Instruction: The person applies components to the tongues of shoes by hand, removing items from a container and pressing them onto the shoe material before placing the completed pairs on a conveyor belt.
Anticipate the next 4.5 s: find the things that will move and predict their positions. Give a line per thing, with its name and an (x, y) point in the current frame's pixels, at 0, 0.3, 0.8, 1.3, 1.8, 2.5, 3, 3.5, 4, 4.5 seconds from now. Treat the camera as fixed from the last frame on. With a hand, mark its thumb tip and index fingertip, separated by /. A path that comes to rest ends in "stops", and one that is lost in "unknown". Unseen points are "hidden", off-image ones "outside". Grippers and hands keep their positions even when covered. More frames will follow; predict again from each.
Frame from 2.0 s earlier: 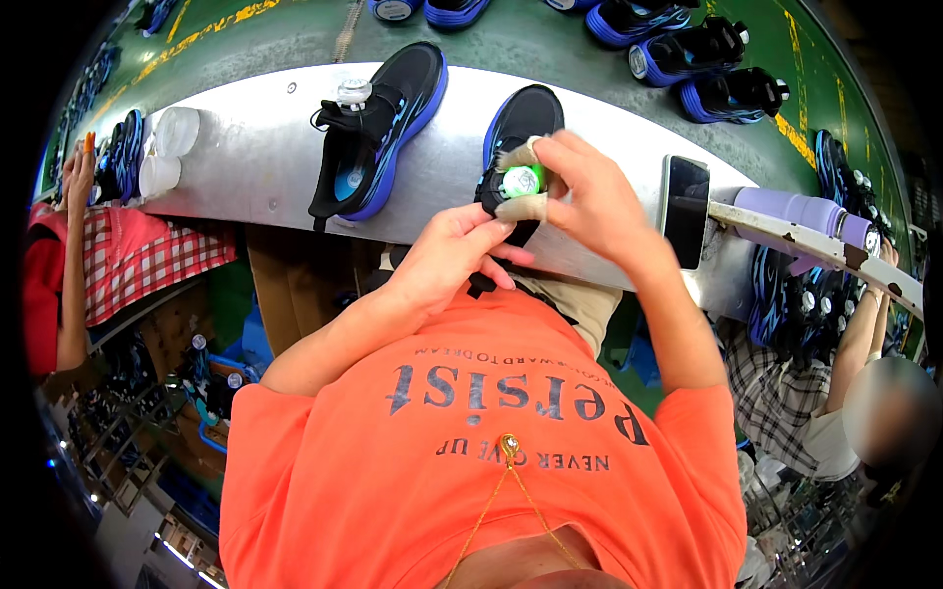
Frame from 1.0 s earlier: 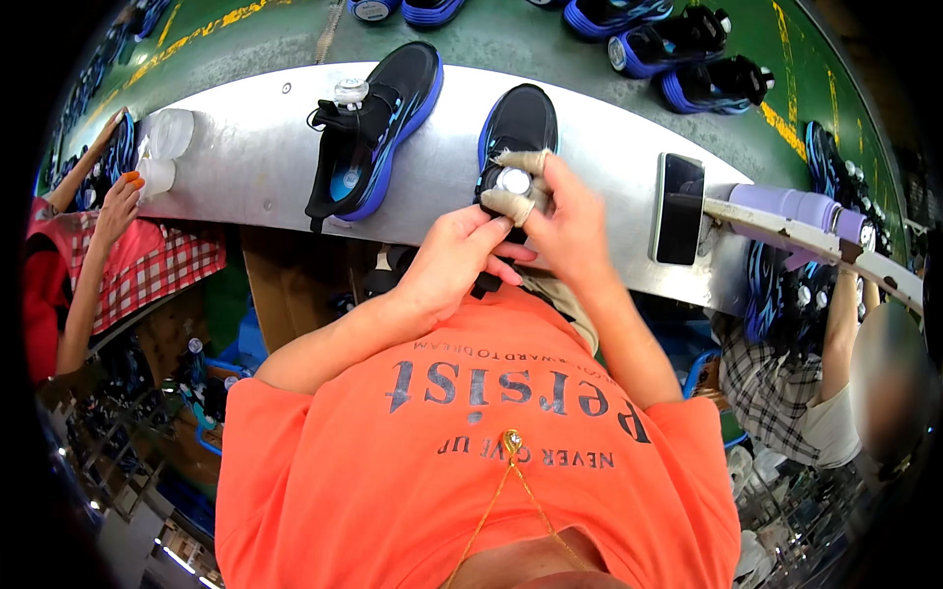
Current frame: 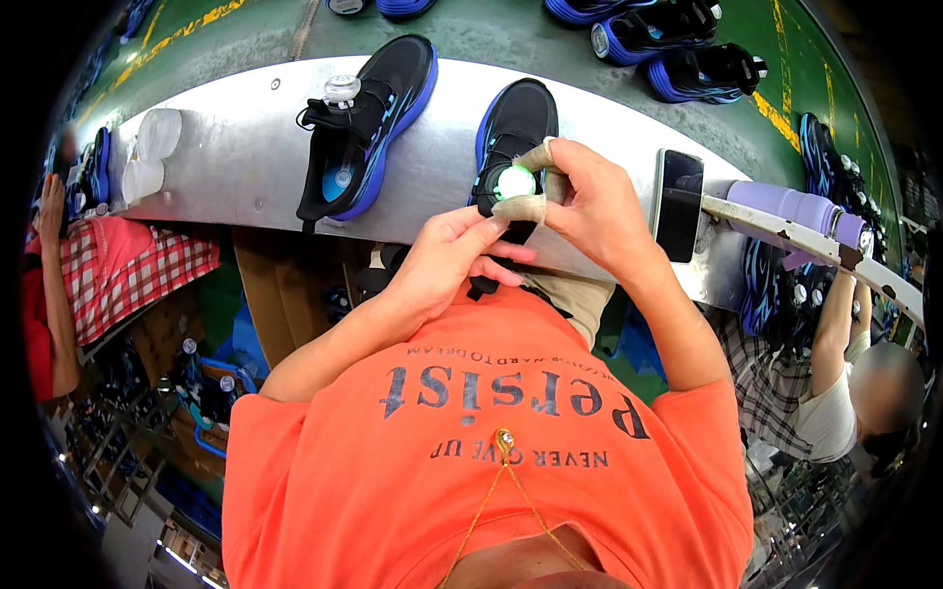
black and blue sneaker with dial: (514, 156) (515, 155) (612, 162) stops
black and blue sneaker with dial: (365, 131) (365, 131) (365, 131) (442, 161) (465, 170) (482, 177) (485, 173) (474, 163) (488, 172) (485, 173)
left hand: (503, 214)/(521, 225) (503, 217)/(524, 220) (460, 220)/(484, 221) (380, 170)/(390, 149) (413, 156)/(418, 148) (441, 210)/(448, 226) (443, 213)/(458, 218) (453, 220)/(468, 223) (480, 225)/(498, 228) (477, 225)/(496, 228)
right hand: (520, 205)/(520, 164) (519, 203)/(514, 168) (526, 221)/(542, 152) (656, 209)/(647, 149) (487, 194)/(462, 171) (472, 210)/(465, 174) (473, 200)/(469, 168) (466, 208)/(461, 172) (495, 218)/(480, 172) (499, 207)/(485, 177)

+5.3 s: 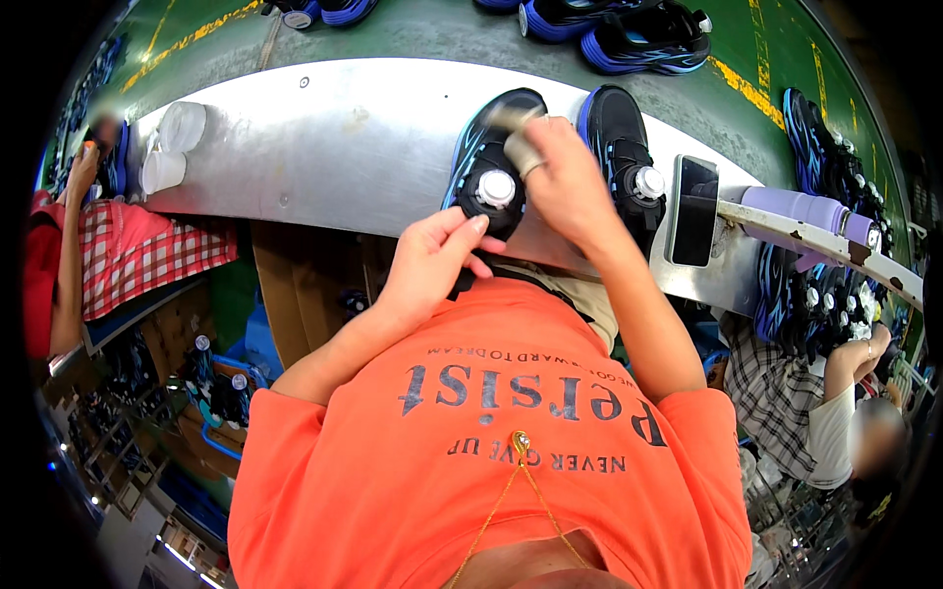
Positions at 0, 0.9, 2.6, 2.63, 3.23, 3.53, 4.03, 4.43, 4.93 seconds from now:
black and blue sneaker with dial: (623, 165) (623, 165) (556, 202) (557, 201) (497, 168) (286, 16) outside stops
black and blue sneaker with dial: (492, 171) (484, 174) (456, 196) (456, 196) (399, 164) (229, 58) (241, 4) stops
black and blue sneaker with dial: (645, 40) (645, 40) (645, 40) (645, 40) (645, 40) (601, 18) (665, 72) (579, 185) (552, 198)
black and blue sneaker with dial: (567, 15) (567, 15) (567, 15) (567, 15) (567, 15) outside (603, 38) (485, 166) (480, 151)
black and blue sneaker with dial: outside outside outside outside outside outside outside (363, 133) (361, 136)
black and blue sneaker with dial: outside outside outside outside outside outside outside (313, 87) (308, 108)
left hand: (479, 223)/(496, 229) (473, 229)/(493, 232) (531, 257)/(544, 259) (530, 259)/(543, 262) (465, 271)/(468, 238) (302, 49)/(280, 52) outside (288, 156)/(282, 139) (521, 214)/(518, 202)
right hand: (517, 139)/(506, 115) (487, 211)/(472, 173) (582, 214)/(598, 155) (580, 213)/(596, 155) (543, 76)/(558, 40) (487, 14)/outside (625, 79)/(626, 73) (472, 278)/(487, 241) (579, 218)/(561, 152)

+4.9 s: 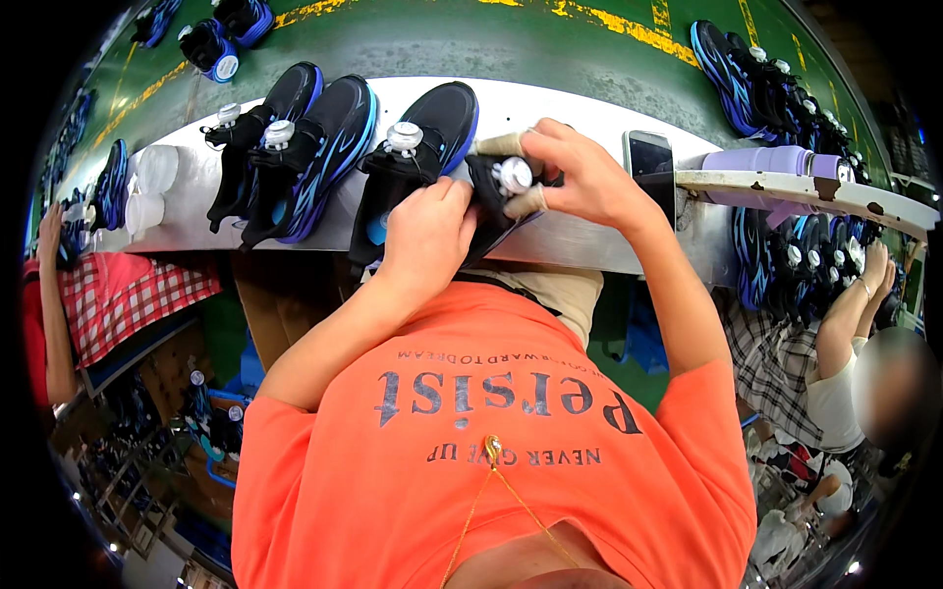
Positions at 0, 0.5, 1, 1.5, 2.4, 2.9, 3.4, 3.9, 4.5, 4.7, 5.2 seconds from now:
black and blue sneaker with dial: (504, 194) (523, 189) (514, 182) (517, 181) (519, 176) (519, 174) (515, 175) (516, 176) (512, 177) (514, 183) (592, 17)
black and blue sneaker with dial: (415, 162) (415, 162) (415, 162) (415, 162) (415, 162) (415, 162) (415, 162) (415, 162) (415, 162) (415, 162) (441, 167)
left hand: (467, 211)/(462, 199) (489, 204)/(479, 214) (496, 233)/(497, 252) (495, 232)/(502, 248) (510, 231)/(526, 233) (511, 231)/(527, 232) (504, 234)/(523, 236) (508, 230)/(528, 231) (480, 239)/(498, 241) (337, 200)/(335, 165) (402, 188)/(401, 172)
right hand: (523, 205)/(494, 145) (539, 212)/(510, 172) (521, 223)/(481, 171) (514, 219)/(471, 165) (522, 214)/(513, 174) (522, 214)/(509, 176) (528, 211)/(506, 182) (514, 212)/(504, 179) (522, 220)/(531, 164) (530, 228)/(541, 155) (496, 170)/(467, 106)

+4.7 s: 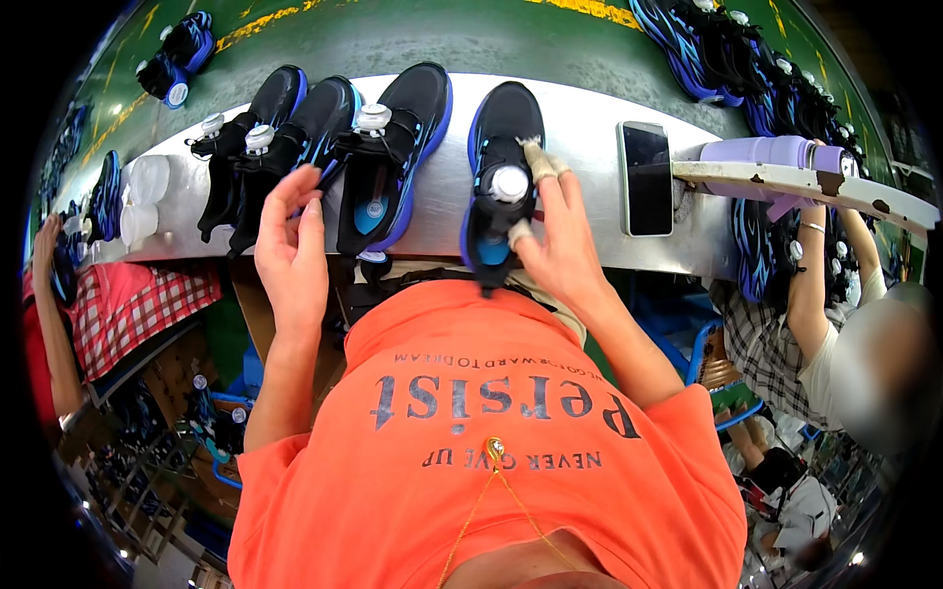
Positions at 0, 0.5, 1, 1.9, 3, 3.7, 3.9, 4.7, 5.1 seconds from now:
black and blue sneaker with dial: (502, 180) (572, 5) stops
black and blue sneaker with dial: (392, 155) (428, 169) (461, 184) (463, 178) (476, 177) (467, 173) (468, 174) (467, 176) (459, 170)
left hand: (324, 205)/(320, 170) (391, 188)/(390, 170) (410, 177)/(403, 175) (462, 221)/(473, 233) (474, 229)/(487, 239) (463, 232)/(480, 236) (462, 232)/(482, 236) (457, 228)/(478, 237) (448, 219)/(474, 230)
right hand: (522, 223)/(531, 148) (484, 166)/(450, 102) (488, 198)/(456, 169) (485, 197)/(478, 174) (490, 204)/(475, 168) (482, 208)/(468, 169) (478, 212)/(465, 174) (519, 151)/(504, 137) (470, 215)/(453, 179)

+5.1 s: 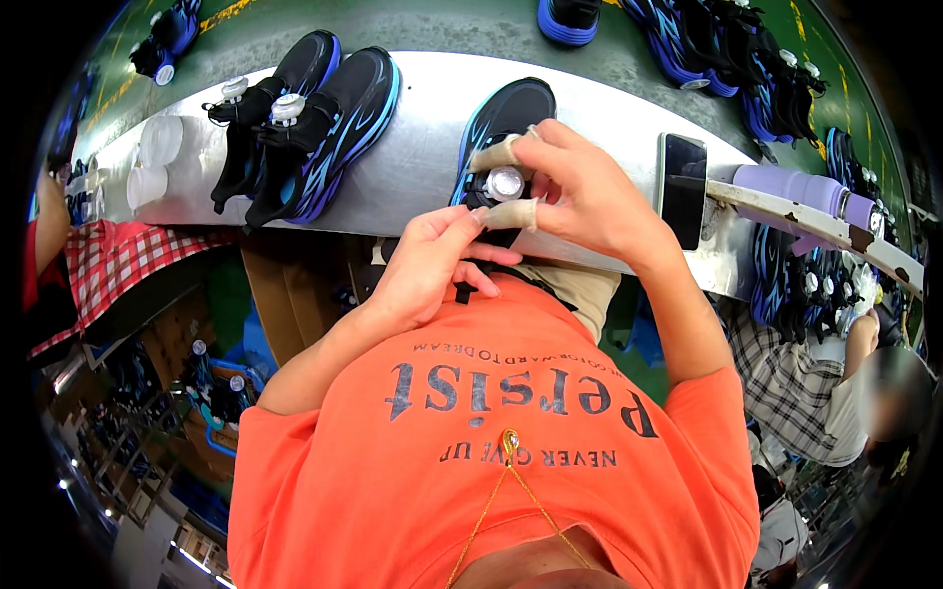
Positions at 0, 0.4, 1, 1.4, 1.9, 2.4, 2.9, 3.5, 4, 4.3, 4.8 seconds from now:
black and blue sneaker with dial: (500, 165) (494, 163) (494, 165) (494, 168) (499, 170) (505, 178) outside outside stops
black and blue sneaker with dial: (657, 35) (657, 35) (657, 35) (657, 35) (657, 35) (657, 35) (657, 35) (532, 121) (525, 92) stops
black and blue sneaker with dial: (710, 43) (710, 43) (710, 43) (710, 43) (710, 43) (710, 43) (710, 43) (624, 146) (575, 204) (572, 202) (591, 221)
left hand: (480, 209)/(504, 221) (481, 201)/(505, 213) (485, 202)/(506, 209) (480, 203)/(504, 208) (484, 203)/(505, 213) (485, 254)/(487, 236) (459, 26)/(444, 15) (513, 147)/(504, 94) (529, 194)/(530, 161) (548, 177)/(545, 161) (586, 202)/(556, 211)
right hand: (503, 210)/(490, 169) (500, 203)/(489, 176) (499, 196)/(489, 170) (506, 201)/(503, 154) (506, 200)/(504, 166) (513, 204)/(505, 160) (650, 52)/(673, 15) (516, 249)/(537, 190) (611, 195)/(575, 148) (586, 203)/(582, 131) (599, 223)/(592, 165)

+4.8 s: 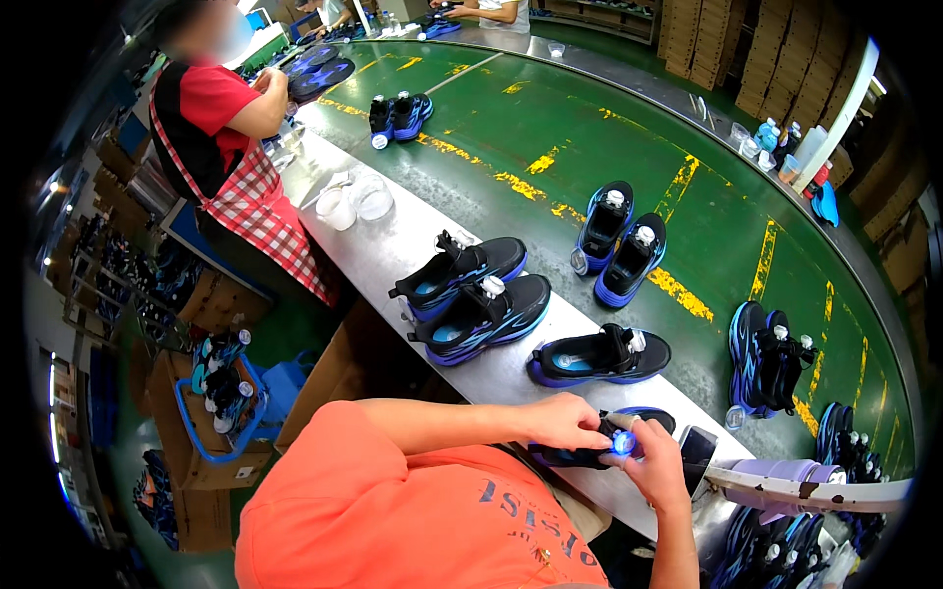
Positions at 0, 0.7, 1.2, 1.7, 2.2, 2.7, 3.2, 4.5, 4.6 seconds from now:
black and blue sneaker with dial: (607, 439) (616, 442) (624, 447) (630, 458) (646, 457) (645, 453) (637, 459) stops
left hand: (608, 441)/(584, 442) (609, 463)/(599, 473) (616, 468)/(614, 478) (616, 475)/(613, 486) (613, 477)/(615, 484) (614, 473)/(616, 482) (619, 465)/(612, 452) (591, 475)/(618, 428) (596, 479)/(622, 429)
right hand: (609, 461)/(623, 420) (616, 468)/(631, 444) (623, 473)/(638, 449) (628, 479)/(640, 451) (631, 477)/(643, 453) (631, 474)/(641, 449) (673, 443)/(680, 423) (598, 502)/(654, 453) (603, 496)/(656, 451)

